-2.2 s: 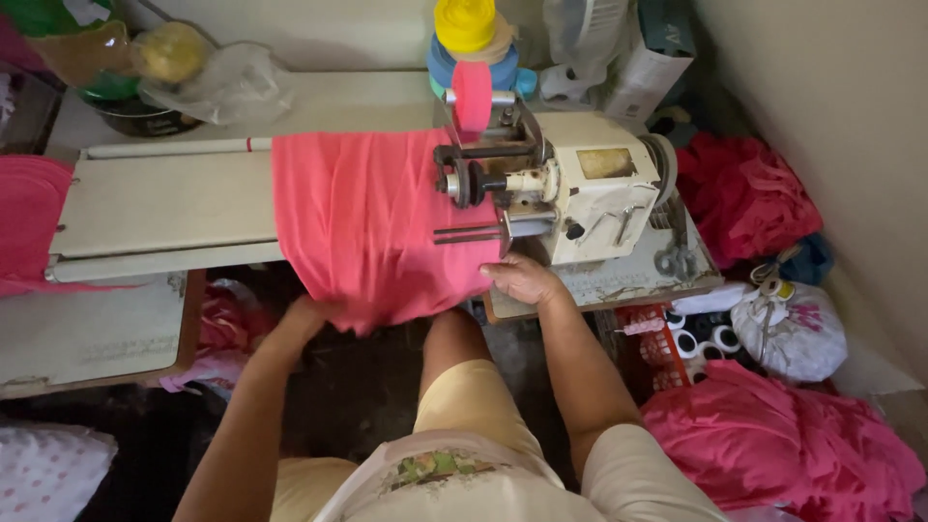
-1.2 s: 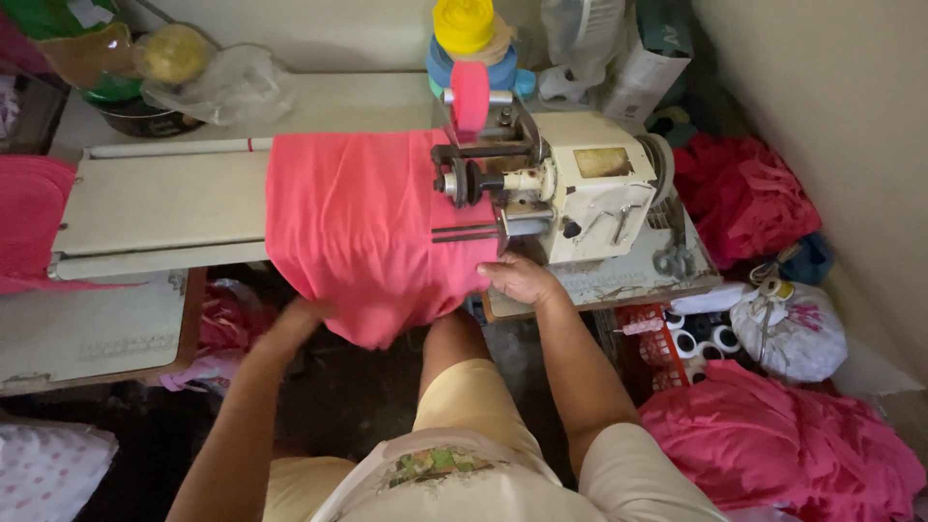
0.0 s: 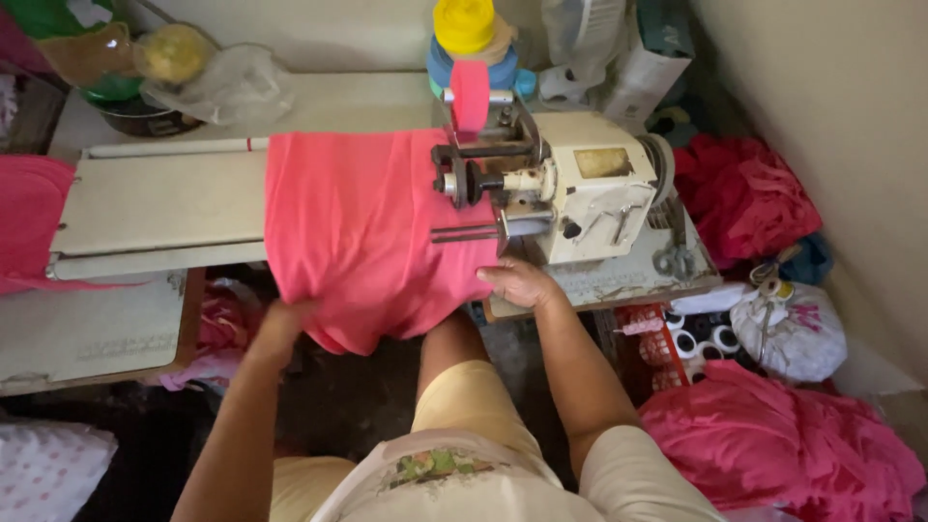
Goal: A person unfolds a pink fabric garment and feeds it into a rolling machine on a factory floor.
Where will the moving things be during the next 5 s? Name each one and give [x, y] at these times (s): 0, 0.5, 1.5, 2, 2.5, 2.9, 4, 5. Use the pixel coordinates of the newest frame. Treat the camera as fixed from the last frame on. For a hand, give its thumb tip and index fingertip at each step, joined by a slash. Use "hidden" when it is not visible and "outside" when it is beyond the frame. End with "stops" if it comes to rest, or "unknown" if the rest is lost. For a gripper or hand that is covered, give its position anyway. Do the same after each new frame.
left hand: [319, 306]/[318, 295] [305, 282]/[307, 275] [305, 286]/[310, 281] [319, 309]/[321, 313] [308, 299]/[308, 287] [321, 309]/[322, 296] [315, 302]/[317, 288] [321, 286]/[325, 288]

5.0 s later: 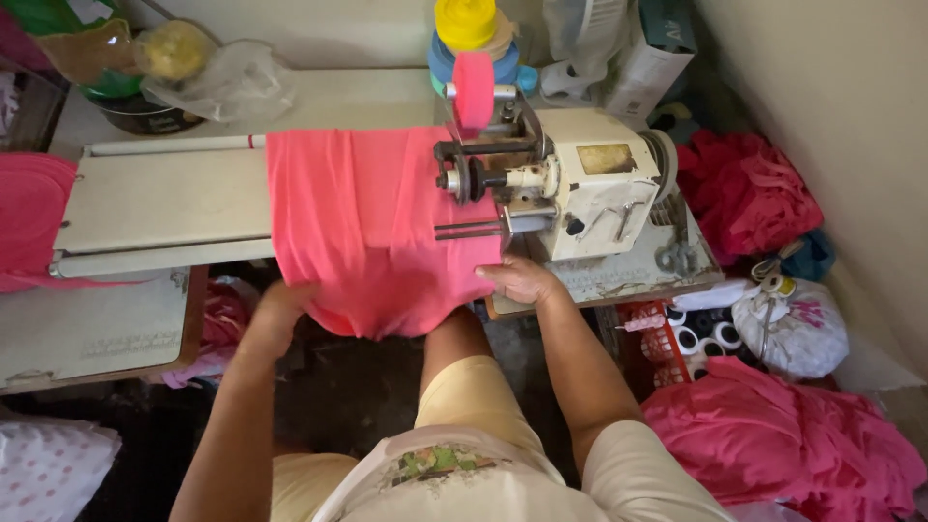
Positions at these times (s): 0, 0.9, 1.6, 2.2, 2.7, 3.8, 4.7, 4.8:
left hand: [322, 288]/[326, 289] [336, 295]/[338, 288] [318, 300]/[314, 288] [313, 281]/[322, 271] [329, 304]/[332, 292] [331, 297]/[329, 297] [346, 314]/[347, 311] [333, 300]/[338, 294]

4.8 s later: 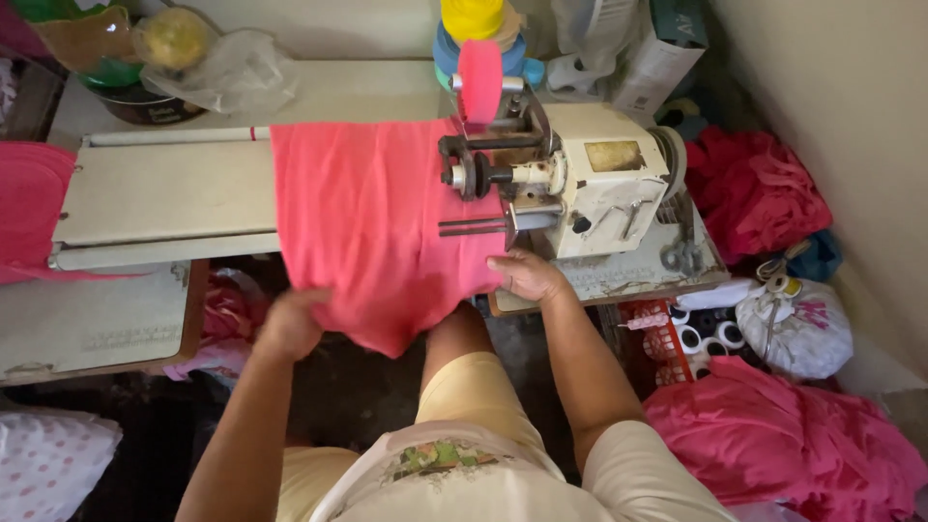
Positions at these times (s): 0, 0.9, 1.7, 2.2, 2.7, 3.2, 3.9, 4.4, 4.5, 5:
left hand: [337, 295]/[342, 289] [338, 299]/[341, 287] [338, 305]/[335, 301] [341, 313]/[340, 304] [322, 283]/[321, 274] [341, 307]/[334, 295] [337, 309]/[335, 307] [332, 315]/[335, 311] [322, 300]/[323, 307] [304, 298]/[310, 287]

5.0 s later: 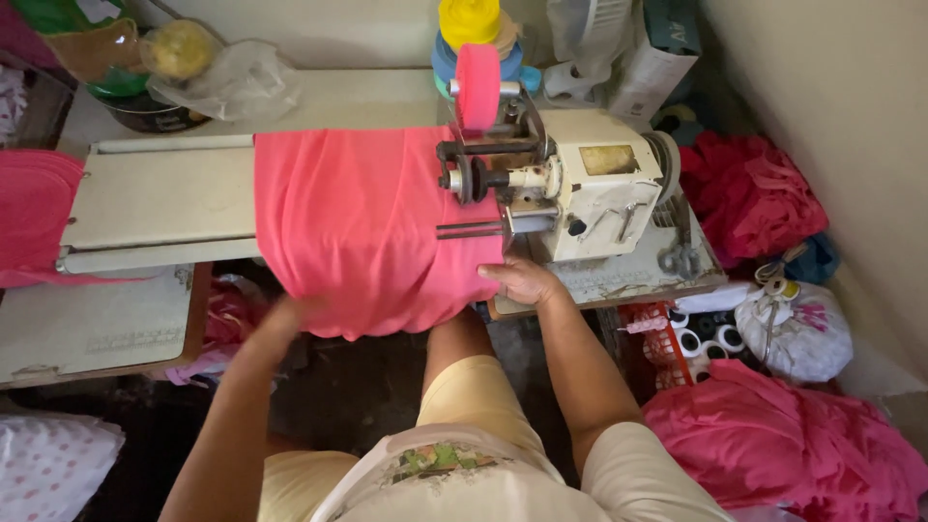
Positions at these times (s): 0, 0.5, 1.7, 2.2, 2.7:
left hand: [304, 304]/[310, 293] [337, 322]/[337, 321] [335, 298]/[332, 290] [319, 299]/[331, 292] [327, 307]/[329, 313]

